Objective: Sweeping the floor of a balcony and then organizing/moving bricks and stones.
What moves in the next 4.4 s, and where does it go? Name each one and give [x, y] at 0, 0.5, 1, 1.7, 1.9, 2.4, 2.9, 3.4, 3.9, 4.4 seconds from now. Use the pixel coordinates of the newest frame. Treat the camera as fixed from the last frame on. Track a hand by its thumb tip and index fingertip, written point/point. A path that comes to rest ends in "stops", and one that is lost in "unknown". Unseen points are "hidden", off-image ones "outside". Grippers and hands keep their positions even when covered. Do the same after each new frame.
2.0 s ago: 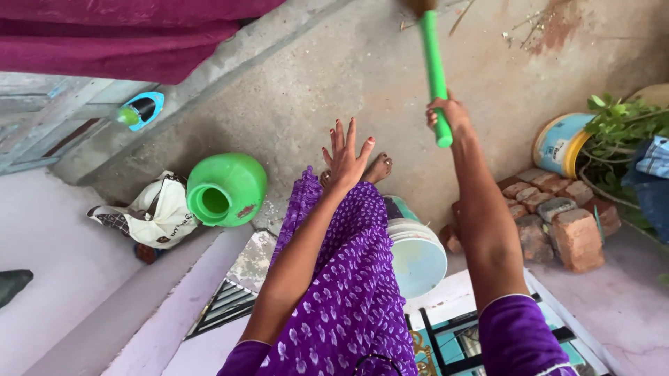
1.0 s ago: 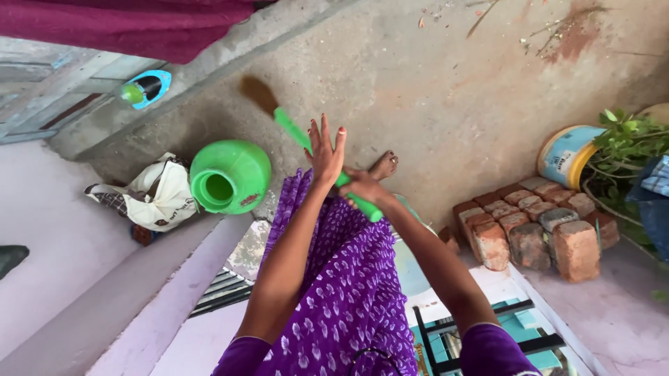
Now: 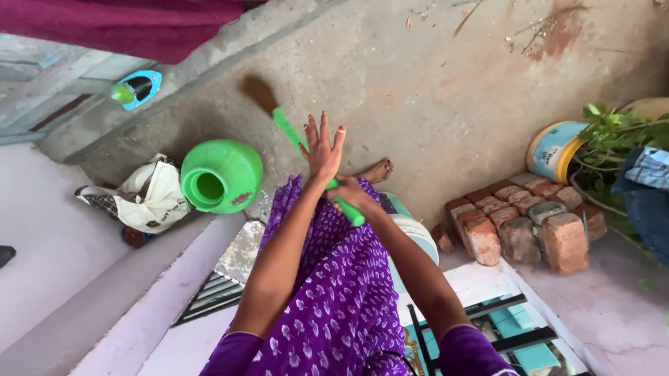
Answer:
grass broom with green handle: [297, 140] [430, 83] [331, 146] [451, 103] [391, 137] [466, 131] [450, 164] [396, 158] [473, 96] [318, 136]
left hand: [344, 131]/[322, 112] [368, 135]/[349, 115] [384, 132]/[365, 111] [384, 139]/[366, 117] [382, 138]/[364, 116] [371, 139]/[354, 120] [377, 138]/[360, 117] [381, 138]/[361, 117] [358, 147]/[338, 129] [365, 125]/[344, 104]
right hand: [328, 196]/[325, 185] [411, 140]/[412, 135] [367, 201]/[363, 194] [443, 175]/[455, 145] [416, 205]/[416, 173] [467, 196]/[475, 169] [470, 218]/[469, 192] [422, 219]/[421, 189] [455, 162]/[461, 141] [356, 186]/[343, 168]

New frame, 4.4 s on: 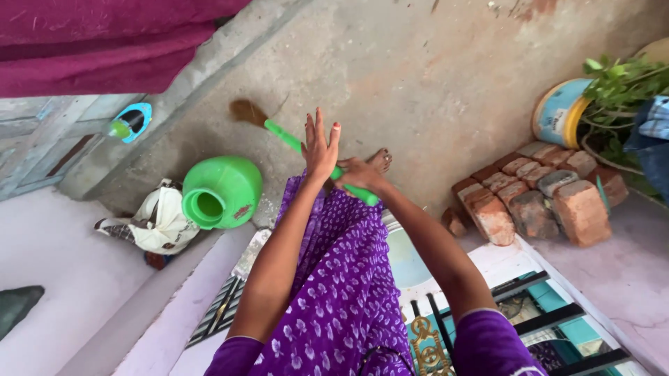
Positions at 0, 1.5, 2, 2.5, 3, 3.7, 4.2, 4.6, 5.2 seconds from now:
grass broom with green handle: [296, 144] [465, 29] outside [478, 6] outside [499, 5] outside outside [486, 39]
left hand: [339, 126]/[317, 108] [410, 78]/[386, 59] [417, 54]/[394, 34] [438, 29]/[418, 8] [440, 36]/[420, 19] [447, 21]/[425, 2] [469, 12]/outside [459, 22]/[438, 1] [456, 27]/[437, 8]
right hand: [341, 188]/[328, 171] [496, 101]/[497, 72] [497, 55]/[496, 36] [499, 68]/[498, 41] [522, 57]/[521, 32] [516, 70]/[514, 47] [520, 40]/[522, 16] [506, 40]/[509, 20] [511, 102]/[507, 80]

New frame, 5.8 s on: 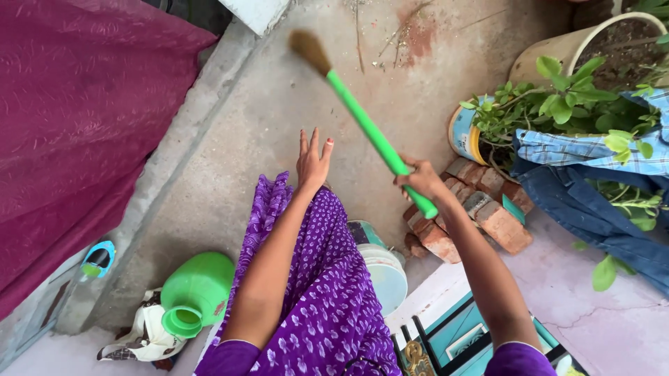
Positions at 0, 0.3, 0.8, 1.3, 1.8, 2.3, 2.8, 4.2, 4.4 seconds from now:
grass broom with green handle: [362, 118] [388, 130] [389, 115] [437, 100] [418, 152] [424, 129] [474, 104] [446, 120] [420, 121]
left hand: [330, 142]/[315, 128] [322, 139]/[307, 125] [343, 131]/[327, 120] [352, 144]/[337, 132] [384, 141]/[357, 128] [380, 141]/[352, 132] [369, 147]/[344, 137] [299, 117]/[290, 103] [302, 107]/[295, 94]
right hand: [399, 184]/[398, 154] [417, 186]/[416, 160] [430, 186]/[427, 154] [457, 168]/[457, 138] [460, 197]/[453, 170] [471, 188]/[460, 156] [494, 168]/[493, 138] [424, 188]/[434, 167] [388, 168]/[390, 167]

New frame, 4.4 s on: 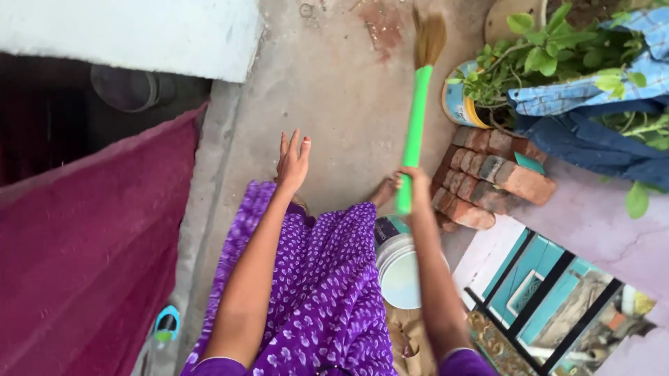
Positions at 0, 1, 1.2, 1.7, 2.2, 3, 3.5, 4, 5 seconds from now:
grass broom with green handle: [417, 115] [330, 144] [315, 86] [314, 118] [374, 111] [403, 31] [393, 30] [450, 58] [460, 2]
left hand: [307, 139]/[296, 128] [280, 122]/[279, 119] [271, 121]/[273, 119] [267, 120]/[268, 119] [285, 117]/[278, 110] [349, 47]/[339, 36] [364, 38]/[352, 28] [373, 23]/[360, 13] [388, 18]/[374, 8]
right hand: [401, 167]/[403, 165] [316, 162]/[311, 160] [301, 126]/[296, 121] [291, 136]/[297, 142] [329, 166]/[333, 160] [363, 100]/[363, 97] [363, 85]/[364, 81] [414, 81]/[416, 85] [430, 66]/[431, 66]

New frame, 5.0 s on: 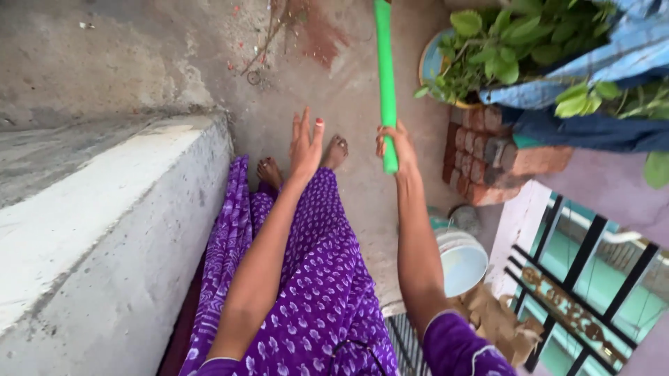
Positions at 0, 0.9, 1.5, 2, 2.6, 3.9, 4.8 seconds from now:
grass broom with green handle: [386, 57] [446, 2] [441, 29] [413, 17] [445, 11] [339, 77] [315, 104]
left hand: [321, 122]/[305, 106] [350, 103]/[334, 91] [353, 106]/[337, 95] [351, 107]/[336, 96] [337, 111]/[322, 97] [315, 129]/[287, 110] [295, 145]/[276, 129]
right hand: [382, 132]/[383, 128] [436, 72]/[432, 68] [448, 111]/[458, 78] [406, 77]/[416, 57] [442, 85]/[450, 60] [338, 141]/[351, 117] [306, 172]/[310, 164]

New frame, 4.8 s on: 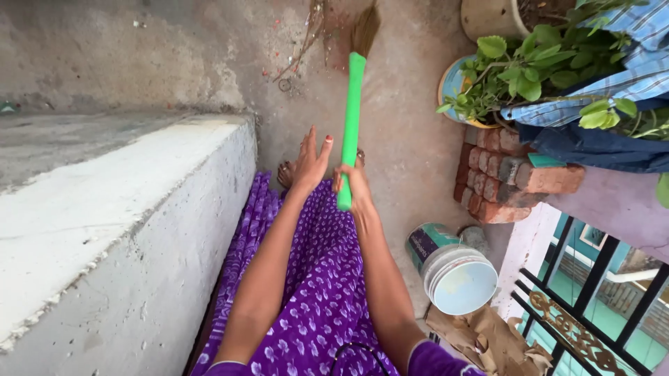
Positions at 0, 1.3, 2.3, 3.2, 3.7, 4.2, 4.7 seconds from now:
grass broom with green handle: [352, 104] [342, 94] [321, 89] [376, 104] [352, 85] [331, 70] [324, 80]
left hand: [330, 140]/[311, 126] [292, 113]/[284, 100] [302, 115]/[294, 102] [327, 116]/[317, 104] [323, 135]/[314, 124] [293, 127]/[286, 115] [289, 131]/[285, 119]
right hand: [337, 166]/[341, 159] [312, 137]/[316, 143] [314, 146]/[312, 140] [339, 157]/[342, 147] [328, 156]/[332, 159] [319, 134]/[316, 124] [317, 133]/[314, 128]

